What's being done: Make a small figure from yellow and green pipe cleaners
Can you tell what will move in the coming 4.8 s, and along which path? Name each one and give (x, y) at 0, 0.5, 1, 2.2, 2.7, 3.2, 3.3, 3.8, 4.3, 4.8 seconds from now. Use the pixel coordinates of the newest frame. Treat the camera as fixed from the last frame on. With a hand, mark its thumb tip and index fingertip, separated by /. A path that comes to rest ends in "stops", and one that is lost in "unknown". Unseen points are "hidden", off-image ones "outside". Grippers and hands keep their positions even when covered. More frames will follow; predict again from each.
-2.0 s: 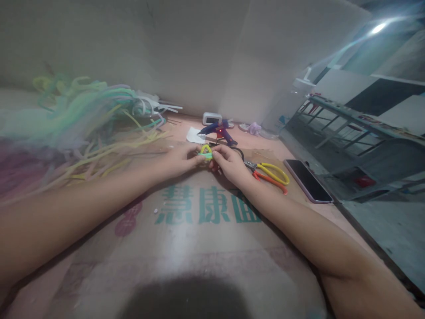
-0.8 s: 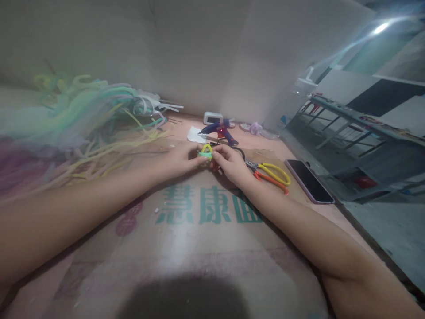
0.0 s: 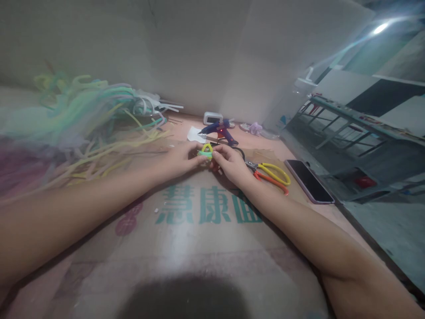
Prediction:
yellow and green pipe cleaner figure: (206, 152) (206, 152) (208, 153) (209, 154) (209, 151) (210, 151) (211, 152) (213, 154) stops
right hand: (210, 151)/(212, 154) (210, 152)/(212, 155) (211, 151)/(213, 154) (216, 150)/(210, 149) (217, 151)/(215, 145) (223, 142)/(221, 139) (223, 141)/(221, 145) (225, 142)/(222, 136) (227, 140)/(220, 144) (220, 151)/(210, 145)

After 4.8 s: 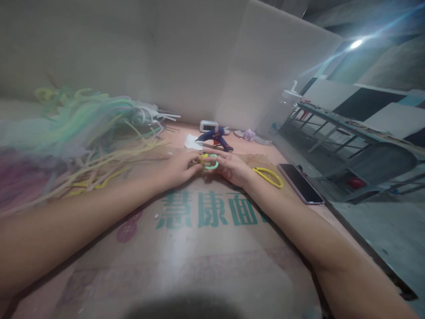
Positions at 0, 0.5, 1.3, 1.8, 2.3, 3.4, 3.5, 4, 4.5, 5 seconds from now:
yellow and green pipe cleaner figure: (210, 163) (209, 165) (208, 162) (208, 160) (207, 161) (204, 156) stops
left hand: (202, 166)/(201, 168) (202, 165)/(202, 168) (202, 165)/(199, 168) (204, 162)/(201, 166) (202, 163)/(200, 166) (199, 156)/(198, 158) stops
right hand: (216, 158)/(207, 152) (213, 165)/(206, 156) (217, 154)/(215, 150) (217, 150)/(212, 148) (217, 153)/(221, 153) (212, 160)/(213, 152) (213, 161)/(213, 152) (215, 154)/(213, 153) (214, 154)/(219, 156) (212, 157)/(214, 156)

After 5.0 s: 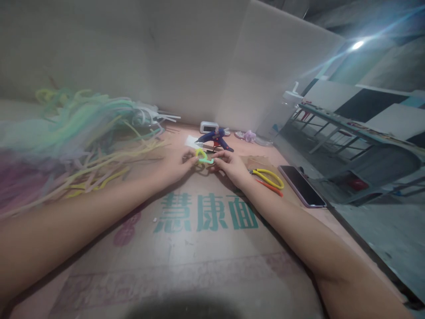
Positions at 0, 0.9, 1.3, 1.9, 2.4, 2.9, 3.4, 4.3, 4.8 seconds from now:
yellow and green pipe cleaner figure: (203, 158) (206, 158) (206, 158) (206, 158) (207, 159) (206, 159) (208, 159) (211, 176) (211, 173)
dark blue hot glue gun: (214, 137) (214, 137) (214, 137) (214, 137) (214, 137) (214, 137) (214, 137) (214, 137) (222, 134)
left hand: (199, 158)/(197, 161) (201, 160)/(199, 163) (200, 160)/(198, 162) (200, 161)/(198, 163) (201, 161)/(199, 163) (201, 160)/(199, 164) (201, 162)/(198, 164) (208, 180)/(203, 176) (206, 176)/(204, 174)
right hand: (212, 158)/(214, 157) (214, 157)/(215, 155) (218, 161)/(221, 161) (218, 162)/(220, 160) (220, 164)/(221, 161) (217, 161)/(220, 160) (226, 151)/(223, 157) (219, 148)/(218, 137) (220, 142)/(220, 144)

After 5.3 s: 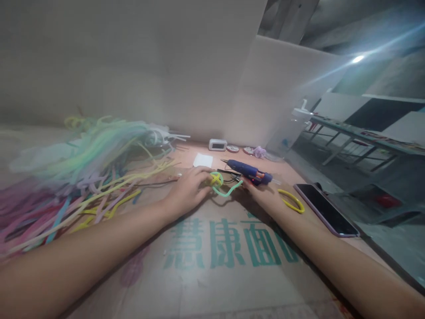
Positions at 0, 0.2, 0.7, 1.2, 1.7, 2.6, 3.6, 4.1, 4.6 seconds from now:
yellow and green pipe cleaner figure: (220, 184) (214, 177) (211, 173) (212, 175) (212, 175) (211, 174) (221, 189) (222, 190) (217, 182)
dark blue hot glue gun: (248, 172) (248, 177) (243, 181) (243, 180) (243, 180) (243, 180) (239, 152) (220, 154) (221, 155)
left hand: (210, 187)/(211, 185) (208, 182)/(209, 179) (206, 180)/(204, 178) (207, 181)/(205, 180) (207, 181)/(204, 180) (207, 180)/(205, 178) (217, 195)/(215, 190) (216, 194)/(214, 190) (209, 187)/(209, 185)
right hand: (241, 177)/(242, 180) (242, 182)/(241, 183) (238, 186)/(242, 189) (237, 186)/(243, 191) (237, 185)/(243, 188) (236, 184)/(242, 188) (236, 160)/(237, 158) (223, 160)/(224, 159) (235, 181)/(230, 175)

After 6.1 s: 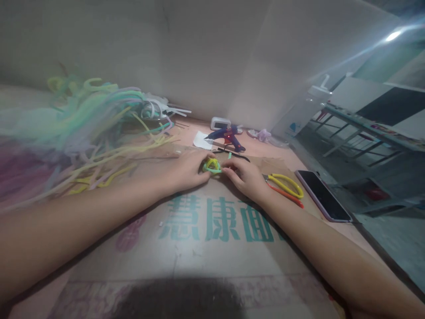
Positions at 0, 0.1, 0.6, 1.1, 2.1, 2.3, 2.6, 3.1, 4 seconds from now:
left hand: (210, 171)/(215, 161) (209, 172)/(215, 162) (207, 168)/(211, 156) (206, 168)/(212, 157) (207, 167)/(213, 155) (208, 168)/(213, 156) (208, 172)/(214, 163) (211, 176)/(217, 165) (206, 178)/(222, 165)

